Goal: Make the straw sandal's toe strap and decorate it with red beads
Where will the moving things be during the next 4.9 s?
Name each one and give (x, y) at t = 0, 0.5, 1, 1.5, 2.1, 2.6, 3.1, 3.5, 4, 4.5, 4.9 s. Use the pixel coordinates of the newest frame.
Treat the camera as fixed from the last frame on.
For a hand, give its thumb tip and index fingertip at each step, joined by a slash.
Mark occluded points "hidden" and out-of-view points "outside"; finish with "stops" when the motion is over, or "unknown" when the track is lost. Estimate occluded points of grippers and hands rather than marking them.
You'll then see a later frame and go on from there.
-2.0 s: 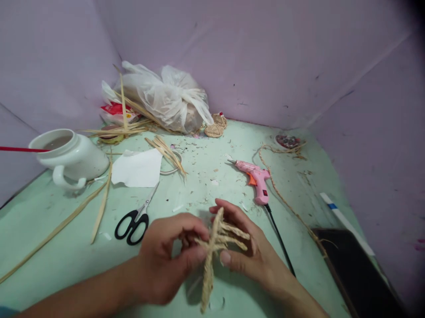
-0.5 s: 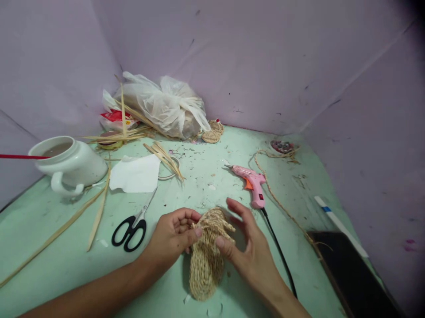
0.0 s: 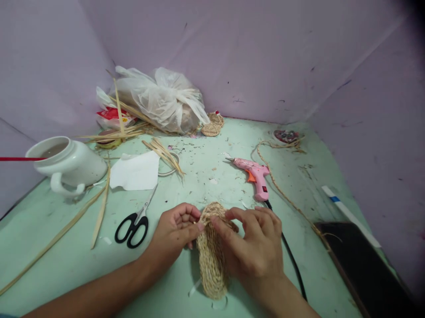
woven straw sandal with strap strands: (212, 250) (212, 250) (203, 252) (211, 254) (208, 254) (217, 244) (211, 249) (185, 240) (174, 234) (216, 239) (206, 258)
left hand: (209, 223)/(201, 220) (208, 223)/(200, 221) (204, 222)/(200, 219) (209, 227)/(201, 222) (204, 229)/(201, 223) (207, 221)/(197, 212) (204, 223)/(201, 211) (193, 219)/(194, 208) (196, 216)/(191, 216) (207, 221)/(198, 213) (208, 234)/(205, 225)
right hand: (224, 224)/(213, 221) (220, 226)/(212, 227) (209, 246)/(203, 243) (220, 227)/(212, 226) (219, 224)/(207, 219) (238, 223)/(237, 211) (235, 224)/(238, 210) (253, 239)/(237, 207) (263, 263)/(237, 213) (256, 222)/(254, 217) (217, 227)/(207, 224)

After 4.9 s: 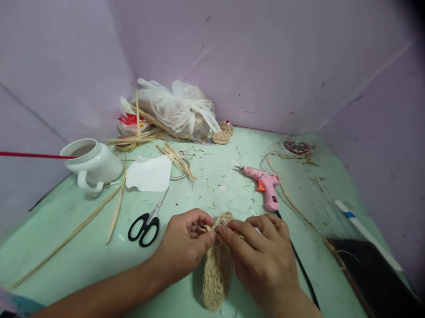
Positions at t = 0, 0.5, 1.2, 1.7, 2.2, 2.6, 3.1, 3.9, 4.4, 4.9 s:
woven straw sandal with strap strands: (217, 261) (215, 269) (213, 272) (219, 251) (225, 239) (223, 240) (219, 240) (223, 226) (226, 229) (214, 253)
left hand: (218, 237)/(215, 229) (217, 241)/(215, 234) (213, 241)/(212, 238) (211, 227)/(207, 225) (204, 228)/(208, 220) (209, 224)/(207, 216) (200, 223)/(203, 215) (214, 224)/(213, 221) (217, 228)/(217, 226) (208, 218)/(198, 210)
right hand: (228, 231)/(218, 228) (223, 232)/(221, 235) (225, 236)/(222, 246) (238, 236)/(235, 219) (240, 230)/(238, 224) (240, 226)/(242, 224) (231, 239)/(237, 226) (274, 216)/(273, 205) (238, 231)/(239, 206) (225, 259)/(223, 220)

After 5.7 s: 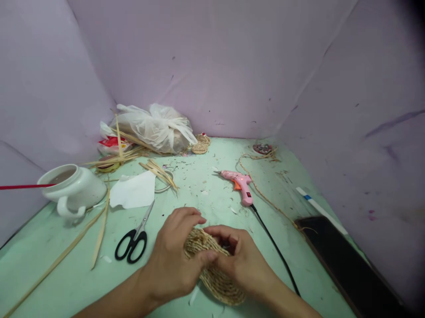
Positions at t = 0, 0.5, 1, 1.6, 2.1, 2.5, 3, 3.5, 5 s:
woven straw sandal with strap strands: (212, 268) (215, 270) (215, 269) (217, 253) (206, 228) (201, 230) (202, 230) (199, 232) (205, 247)
left hand: (206, 243)/(203, 224) (203, 236)/(202, 238) (198, 235)/(201, 244) (165, 211)/(166, 207) (189, 223)/(190, 241) (195, 228)/(192, 241) (198, 240)/(202, 240) (196, 244)/(197, 246) (183, 231)/(187, 237)
right hand: (205, 253)/(199, 234) (207, 255)/(197, 237) (206, 254)/(195, 236) (215, 230)/(206, 221) (221, 245)/(203, 236) (216, 252)/(198, 247) (216, 242)/(202, 235) (212, 246)/(199, 239) (213, 226)/(207, 216)

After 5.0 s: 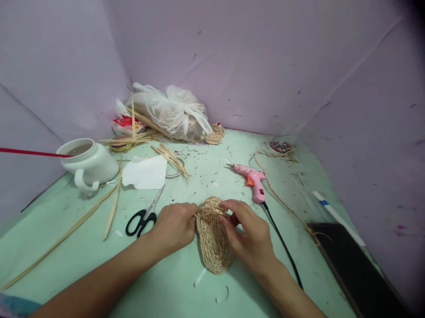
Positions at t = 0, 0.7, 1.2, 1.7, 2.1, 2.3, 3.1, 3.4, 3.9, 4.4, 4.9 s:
left hand: (192, 217)/(195, 223) (191, 217)/(194, 223) (189, 218)/(198, 214) (202, 216)/(206, 226) (208, 213)/(199, 227) (206, 214)/(198, 227) (206, 219)/(205, 217) (205, 218)/(205, 222) (205, 213)/(203, 220) (205, 207)/(213, 202) (210, 208)/(216, 209)
right hand: (225, 216)/(220, 206) (225, 217)/(218, 217) (226, 217)/(220, 212) (226, 219)/(220, 214) (226, 221)/(218, 217) (224, 221)/(217, 217) (225, 221)/(219, 215) (226, 223)/(221, 222) (226, 221)/(220, 220) (227, 217)/(219, 215) (226, 216)/(219, 204)

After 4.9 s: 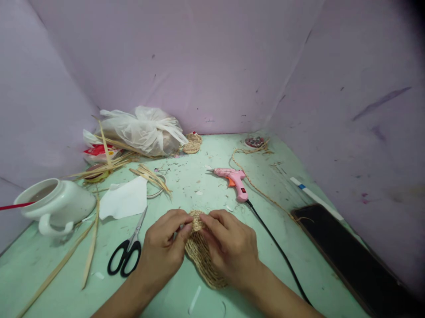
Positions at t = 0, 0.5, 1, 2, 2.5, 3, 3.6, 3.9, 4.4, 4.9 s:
woven straw sandal with strap strands: (205, 250) (209, 250) (210, 250) (206, 251) (208, 250) (203, 255) (196, 248) (195, 249) (192, 254) (192, 255)
left hand: (189, 224)/(196, 223) (189, 226)/(196, 221) (193, 230)/(199, 222) (191, 228)/(195, 222) (192, 229)/(195, 223) (187, 228)/(197, 220) (181, 222)/(186, 221) (183, 221)/(188, 223) (185, 220)/(184, 228) (184, 220)/(185, 227)
right hand: (206, 228)/(198, 217) (204, 229)/(196, 217) (212, 228)/(204, 217) (208, 219)/(206, 223) (205, 218)/(203, 215) (197, 228)/(190, 217) (197, 223)/(199, 220) (190, 219)/(200, 230) (187, 221)/(202, 230) (187, 224)/(202, 233)

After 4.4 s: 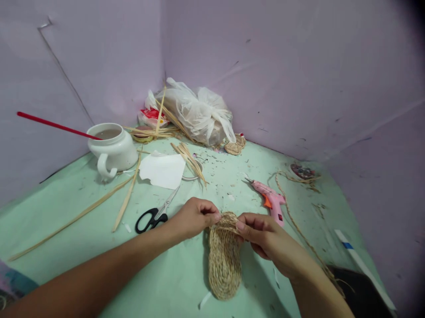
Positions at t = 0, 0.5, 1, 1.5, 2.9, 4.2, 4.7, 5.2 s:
woven straw sandal with strap strands: (224, 255) (227, 257) (226, 261) (226, 263) (231, 255) (231, 252) (229, 235) (230, 235)
left hand: (223, 218)/(217, 224) (225, 219)/(219, 224) (210, 227)/(212, 235) (208, 229)/(209, 235) (213, 208)/(214, 211) (218, 223)/(221, 225) (217, 218)/(217, 201) (224, 215)/(226, 216)
right hand: (232, 222)/(241, 238) (232, 226)/(242, 241) (227, 228)/(236, 242) (227, 227)/(236, 243) (240, 230)/(230, 223) (242, 234)/(242, 229) (245, 223)/(246, 219) (246, 222)/(248, 218)

